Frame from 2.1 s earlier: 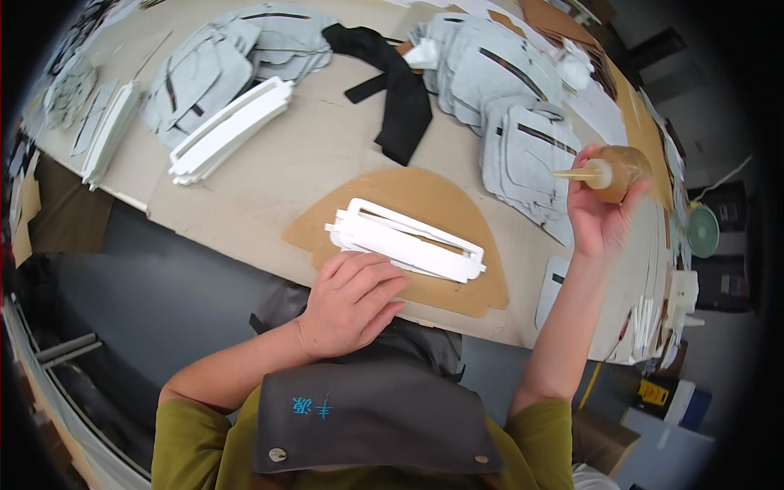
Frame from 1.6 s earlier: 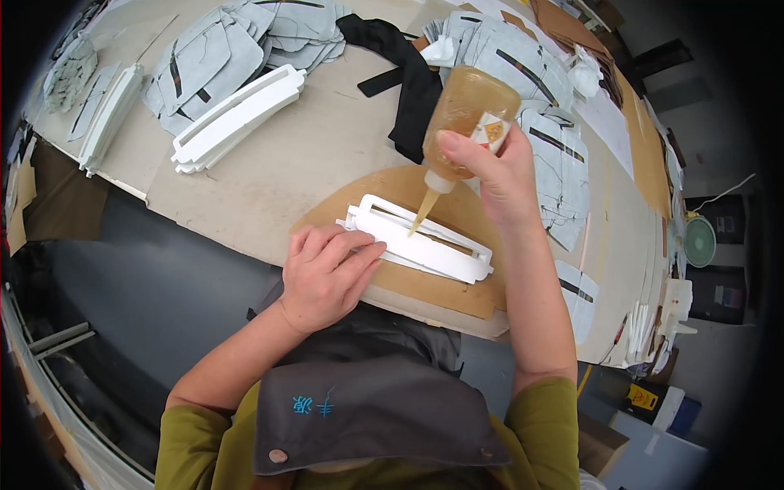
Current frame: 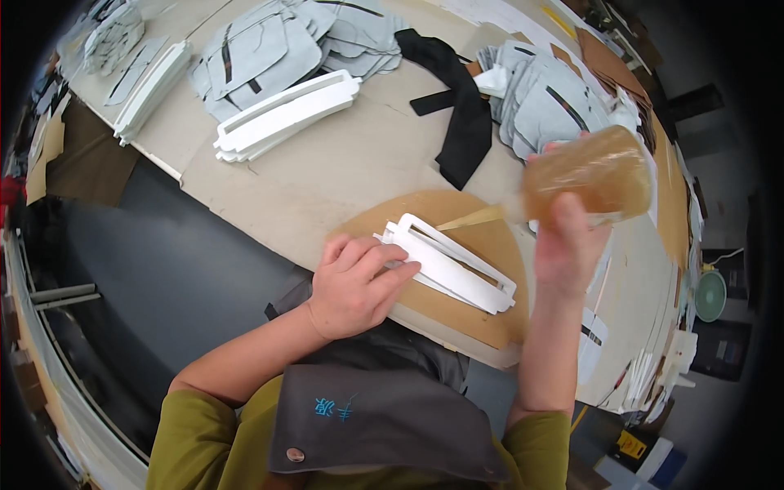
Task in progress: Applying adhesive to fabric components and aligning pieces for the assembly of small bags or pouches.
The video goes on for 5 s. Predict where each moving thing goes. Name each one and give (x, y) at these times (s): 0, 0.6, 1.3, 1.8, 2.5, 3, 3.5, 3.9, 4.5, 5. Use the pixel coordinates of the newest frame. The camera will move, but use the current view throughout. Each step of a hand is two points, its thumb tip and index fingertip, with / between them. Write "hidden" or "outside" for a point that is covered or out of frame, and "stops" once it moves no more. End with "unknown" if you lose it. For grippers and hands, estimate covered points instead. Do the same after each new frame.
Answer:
amber glue squeeze bottle: (578, 180) (523, 145) (501, 132) (531, 160) (527, 157) (526, 152) (552, 181) (563, 190) (604, 228) (597, 254)
right hand: (573, 196)/(587, 138) (484, 158)/(508, 133) (465, 154)/(486, 118) (500, 181)/(519, 145) (494, 175)/(513, 141) (495, 170)/(510, 139) (526, 201)/(539, 166) (535, 211)/(550, 175) (582, 236)/(593, 213) (584, 253)/(590, 239)

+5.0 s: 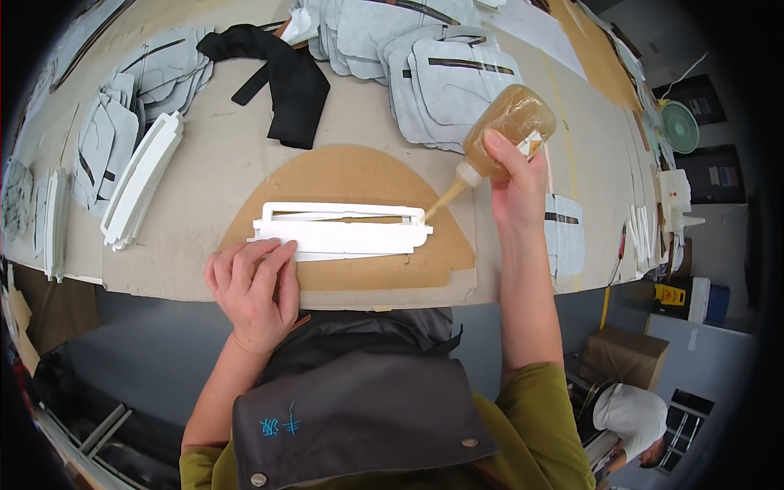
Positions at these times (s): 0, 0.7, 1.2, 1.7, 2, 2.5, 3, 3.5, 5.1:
amber glue squeeze bottle: (507, 132) (353, 97) (261, 128) (261, 129) (265, 126) (292, 122) (354, 127) (360, 127) (605, 234)
left hand: (284, 263)/(290, 246) (262, 262)/(254, 248) (266, 257)/(267, 240) (267, 256)/(268, 242) (265, 255)/(266, 241) (262, 256)/(265, 240) (259, 257)/(262, 241) (255, 257)/(260, 243) (393, 273)/(393, 255)
right hand: (488, 139)/(492, 120) (344, 121)/(358, 70) (254, 169)/(273, 104) (255, 174)/(269, 112) (257, 179)/(272, 113) (276, 178)/(293, 113) (334, 181)/(345, 112) (338, 184)/(350, 114) (597, 243)/(616, 228)

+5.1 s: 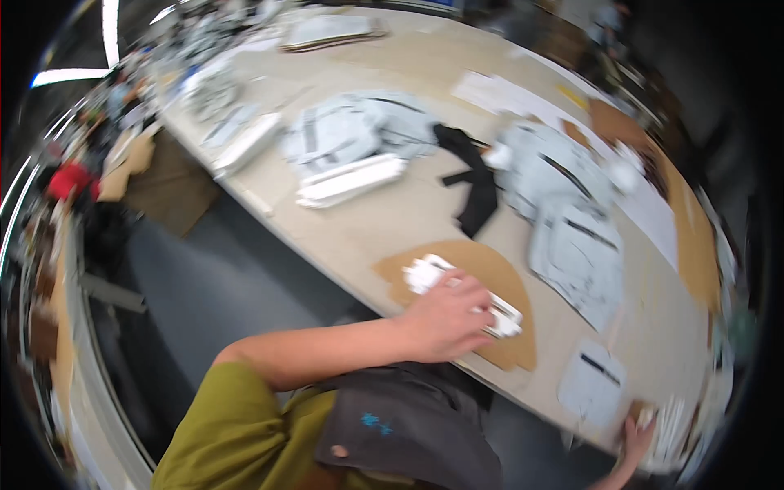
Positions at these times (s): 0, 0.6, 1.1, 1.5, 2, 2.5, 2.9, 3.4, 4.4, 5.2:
white slotted reinforcement strip: (463, 295) (463, 295) (463, 295) (466, 297) (466, 296) (464, 293) (391, 227) (471, 165) (597, 374) (608, 367)
left hand: (482, 343)/(492, 327) (480, 335)/(497, 320) (480, 331)/(490, 321) (480, 327)/(486, 320) (482, 321)/(488, 318) (480, 311)/(491, 306) (380, 192)/(378, 195) (498, 169)/(500, 157) (615, 376)/(609, 364) (588, 353)/(578, 346)
right hand: (630, 421)/(652, 413) (536, 372)/(544, 370) (500, 351)/(510, 349) (494, 345)/(504, 344) (489, 350)/(497, 335) (491, 347)/(498, 334) (495, 343)/(500, 333) (548, 338)/(554, 339) (613, 389)/(626, 376) (628, 380)/(629, 370)

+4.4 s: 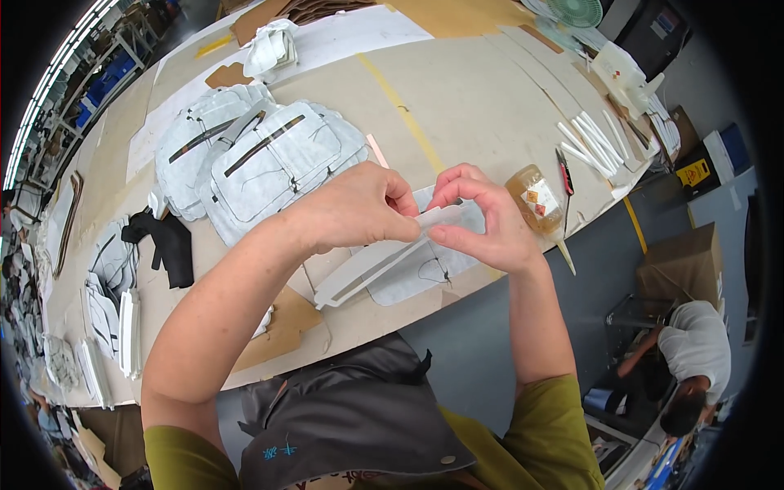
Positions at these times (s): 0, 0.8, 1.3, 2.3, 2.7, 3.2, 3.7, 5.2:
white slotted reinforcement strip: (390, 254) (410, 215) (411, 215) (406, 213) (405, 214) (404, 213) (411, 218) (411, 213)
left hand: (409, 235)/(397, 225) (363, 242)/(360, 238) (363, 230)/(355, 236) (358, 229)/(351, 236) (358, 231)/(352, 237) (357, 231)/(353, 236) (338, 232)/(337, 224) (349, 239)/(370, 221)
right hand: (437, 236)/(437, 208) (463, 195)/(455, 182) (453, 198)/(458, 188) (456, 201)/(461, 193) stops

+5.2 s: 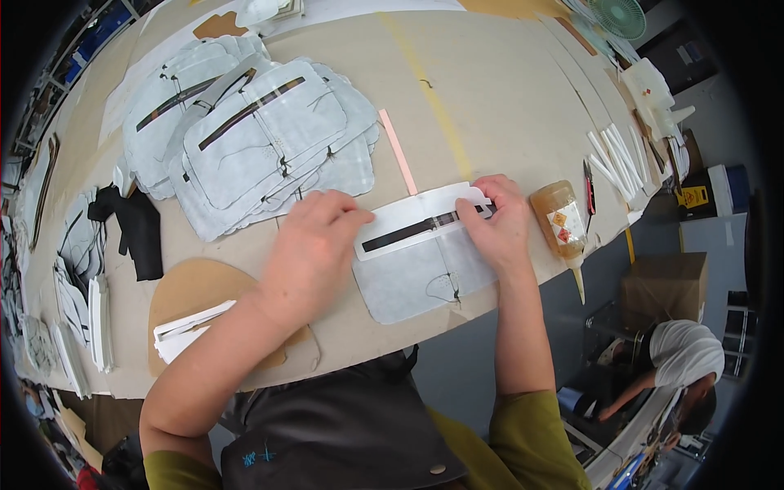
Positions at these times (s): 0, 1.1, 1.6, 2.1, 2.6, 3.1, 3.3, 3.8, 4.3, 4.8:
white slotted reinforcement strip: (423, 218) (446, 207) (435, 208) (417, 219) stops
left hand: (343, 238)/(370, 220) (438, 221)/(452, 200) (422, 216)/(438, 192) (353, 263)/(349, 229) (357, 266)/(359, 232) (348, 273)/(353, 234) (348, 272)/(357, 235) stops
right hand: (465, 203)/(472, 196) (489, 210)/(504, 192) (487, 208)/(493, 195) (483, 200)/(489, 188) (486, 199)/(494, 185) (486, 202)/(494, 184) (490, 204)/(496, 187) (488, 206)/(492, 190) (488, 207)/(490, 195) (463, 210)/(462, 192)

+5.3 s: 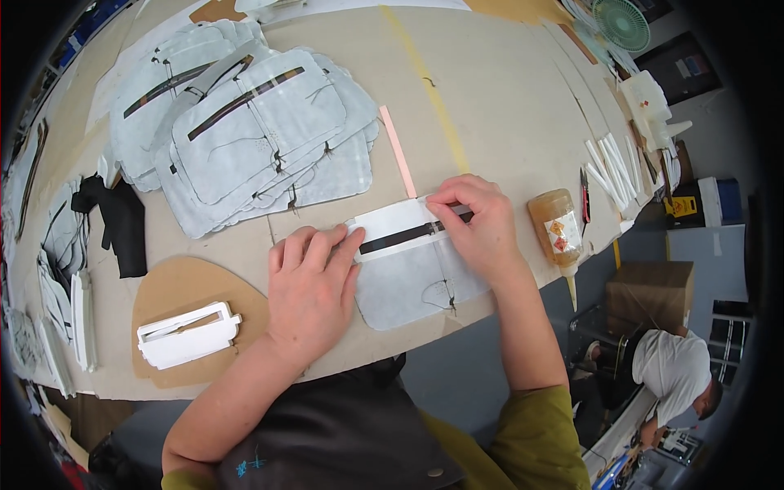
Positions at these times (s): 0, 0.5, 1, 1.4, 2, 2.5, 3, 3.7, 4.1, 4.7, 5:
white slotted reinforcement strip: (409, 224) (410, 225) (411, 224) (410, 224) (412, 223) (435, 217) stops
left hand: (349, 272)/(361, 234) (346, 273)/(353, 239) (350, 275)/(348, 259) (352, 277)/(354, 262) (346, 278)/(363, 257) (413, 240)/(424, 213) (405, 251)/(417, 219) (422, 244)/(432, 217) (409, 244)/(429, 214) (442, 237)/(463, 214) (443, 238)/(463, 212)
right hand: (441, 204)/(442, 202) (448, 229)/(436, 211) (443, 240)/(434, 212) (446, 237)/(435, 212) (423, 247)/(412, 224) (462, 228)/(458, 191) (444, 202)/(447, 189) (493, 228)/(500, 201) (491, 229)/(497, 203) (489, 228)/(493, 201) (488, 231)/(496, 191)

